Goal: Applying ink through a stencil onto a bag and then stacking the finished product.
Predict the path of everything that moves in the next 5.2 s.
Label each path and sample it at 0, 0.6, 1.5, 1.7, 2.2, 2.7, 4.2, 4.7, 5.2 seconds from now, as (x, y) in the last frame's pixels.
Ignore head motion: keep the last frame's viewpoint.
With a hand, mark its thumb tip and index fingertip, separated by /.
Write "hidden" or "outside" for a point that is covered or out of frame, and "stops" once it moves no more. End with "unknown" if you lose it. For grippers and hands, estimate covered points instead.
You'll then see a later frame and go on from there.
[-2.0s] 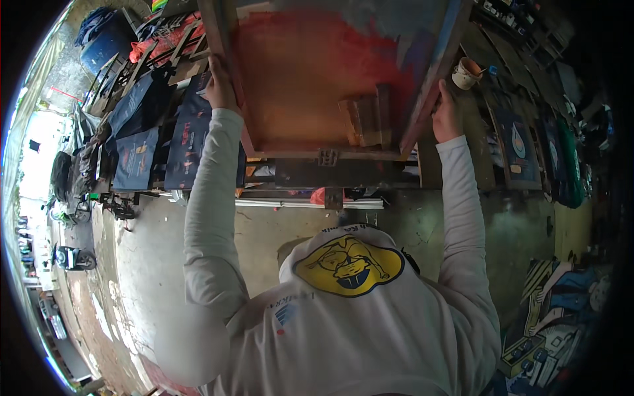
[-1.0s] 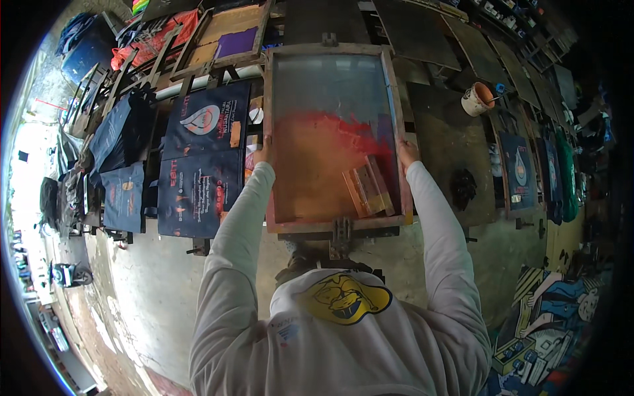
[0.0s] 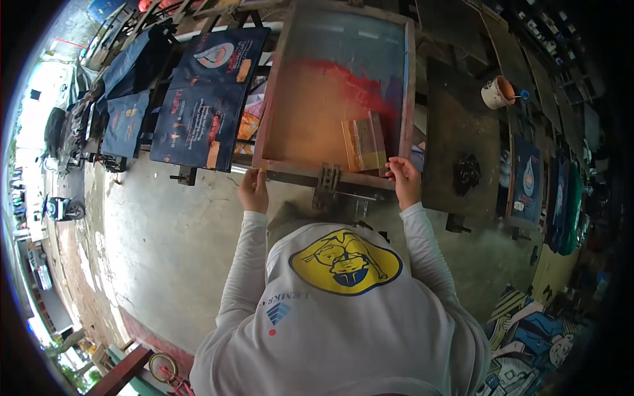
left hand: (261, 170)/(261, 170) (244, 222)/(273, 224) (301, 300)/(351, 285) (422, 299)/(446, 280) (474, 304)/(480, 295) (526, 247)/(531, 239) (508, 227)/(503, 220) (502, 214)/(499, 208) (500, 212)/(497, 208)
right hand: (393, 163)/(390, 160) (363, 210)/(352, 207) (458, 325)/(443, 309) (487, 331)/(480, 317) (496, 321)/(494, 316) (517, 295)/(523, 290) (535, 221)/(536, 209) (525, 225)/(525, 211) (531, 220)/(528, 219)

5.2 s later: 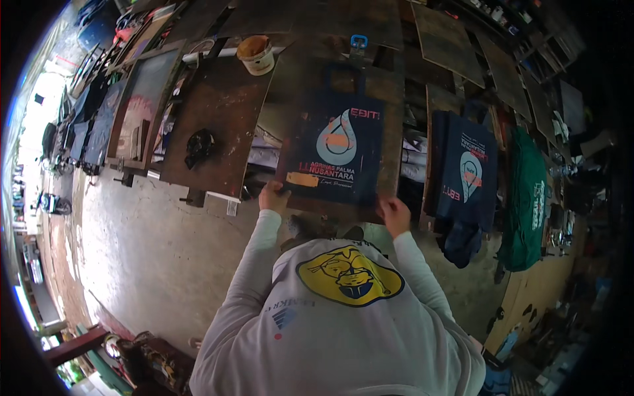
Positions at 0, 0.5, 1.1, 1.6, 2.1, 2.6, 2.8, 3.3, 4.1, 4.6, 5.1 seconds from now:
navy tote bag with water drop logo: (337, 142) (337, 142) (333, 143) (328, 143) (331, 142) (334, 143) (338, 144) (335, 140) (337, 130) (347, 141) (355, 148)
left hand: (288, 192)/(279, 186) (289, 195)/(280, 187) (284, 197)/(275, 187) (281, 195)/(272, 187) (283, 195)/(273, 186) (281, 192)/(274, 186) (287, 191)/(283, 187) (293, 183)/(292, 182) (292, 153)/(292, 151) (317, 182)/(317, 180) (334, 188)/(331, 186)
right hand: (377, 208)/(378, 207) (381, 262)/(381, 259) (386, 252)/(383, 252) (395, 248)/(389, 249) (373, 246)/(370, 247) (380, 240)/(377, 246) (372, 242)/(371, 248) (354, 183)/(357, 177) (369, 183)/(370, 175) (368, 193)/(371, 182) (379, 189)/(367, 194)

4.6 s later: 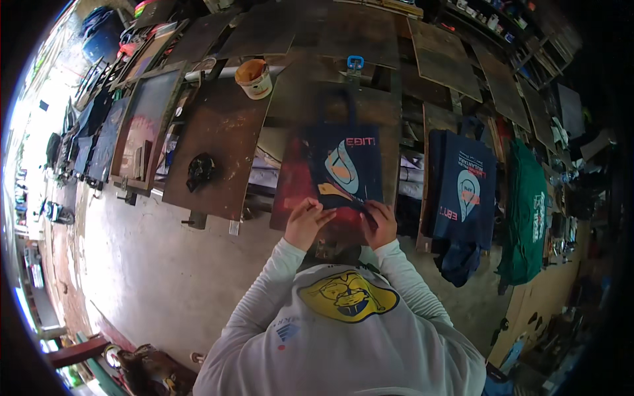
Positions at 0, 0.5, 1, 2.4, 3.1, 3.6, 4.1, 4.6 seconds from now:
navy tote bag with water drop logo: (343, 166) (351, 174) (365, 183) (362, 220) (395, 234) (386, 263) (415, 301) (393, 287)
left hand: (313, 207)/(313, 205) (329, 213)/(327, 211) (353, 231)/(353, 228) (342, 205)/(350, 205) (309, 198)/(317, 196) (317, 209)/(336, 227) (370, 254)/(379, 257) (393, 303)/(404, 299)
right hand: (364, 217)/(366, 206) (374, 213)/(363, 217) (384, 216)/(380, 219) (384, 270)/(402, 255) (426, 276)/(430, 261) (426, 292)/(432, 282) (451, 331)/(459, 324) (432, 327)/(415, 327)

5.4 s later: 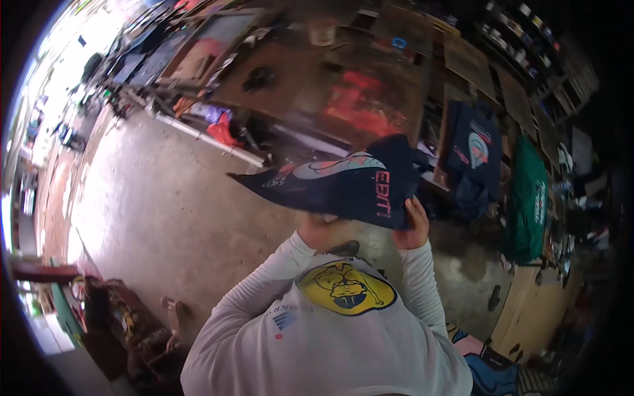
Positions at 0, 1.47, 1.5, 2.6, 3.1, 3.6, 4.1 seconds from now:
navy tote bag with water drop logo: (332, 181) (157, 181) (156, 178) (121, 133) (116, 109) (123, 89) (118, 81)
left hand: (350, 218)/(350, 196) (130, 211)/(137, 206) (131, 208)/(137, 204) (116, 166)/(117, 164) (108, 141)/(108, 141) (105, 119)/(106, 115) (99, 98)/(106, 92)
right hand: (409, 200)/(405, 190) (179, 161)/(180, 156) (178, 160)/(177, 156) (124, 111)/(125, 108) (120, 86)/(122, 86) (141, 63)/(144, 61) (138, 63)/(141, 60)

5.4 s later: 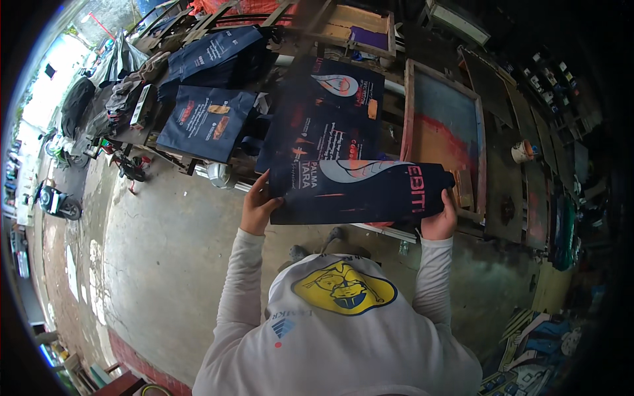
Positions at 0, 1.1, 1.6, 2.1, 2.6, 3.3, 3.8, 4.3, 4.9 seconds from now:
navy tote bag with water drop logo: (355, 188) (339, 112) (368, 108) (380, 99) (331, 127) (312, 161) (324, 123) (324, 108) (325, 113)
left hand: (280, 203)/(270, 170) (300, 120)/(294, 88) (353, 80)/(347, 81) (391, 70)/(385, 66) (292, 72)/(290, 51) (253, 143)/(250, 129) (274, 101)/(270, 90) (268, 114)/(264, 115) (270, 128)/(265, 126)
right hand: (448, 191)/(446, 177) (350, 96)/(348, 90) (410, 111)/(421, 103) (405, 193)/(405, 189) (405, 152)/(399, 143) (382, 148)/(379, 141) (389, 121)/(391, 114) (390, 155)/(391, 153) (374, 158)/(378, 157)

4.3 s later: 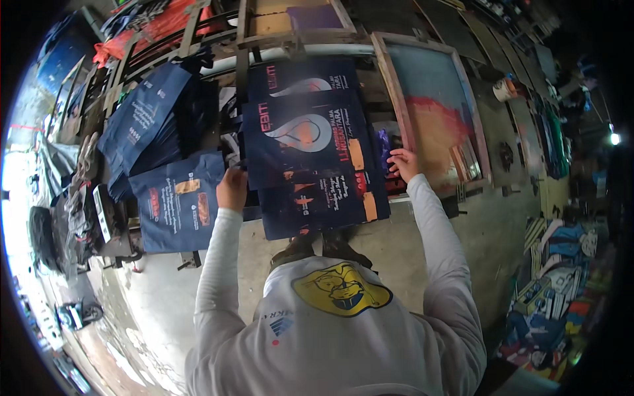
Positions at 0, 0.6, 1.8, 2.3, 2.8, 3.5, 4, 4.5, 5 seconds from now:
navy tote bag with water drop logo: (305, 137) (307, 138) (305, 91) (308, 94) (305, 99) (307, 98) (304, 99) stops
left hand: (247, 173)/(241, 174) (254, 183)/(248, 184) (253, 128)/(250, 130) (254, 131)/(249, 132) (254, 139)/(249, 140) (256, 141)/(250, 141) (255, 141)/(249, 138) (254, 142)/(254, 138) (259, 134)/(257, 126)
right hand: (391, 155)/(390, 151) (372, 161)/(376, 157) (365, 110)/(365, 109) (369, 118)/(370, 117) (368, 124)/(370, 122) (370, 125)/(372, 122) (368, 125)/(369, 122) (325, 122)/(321, 118) (285, 154)/(285, 136)

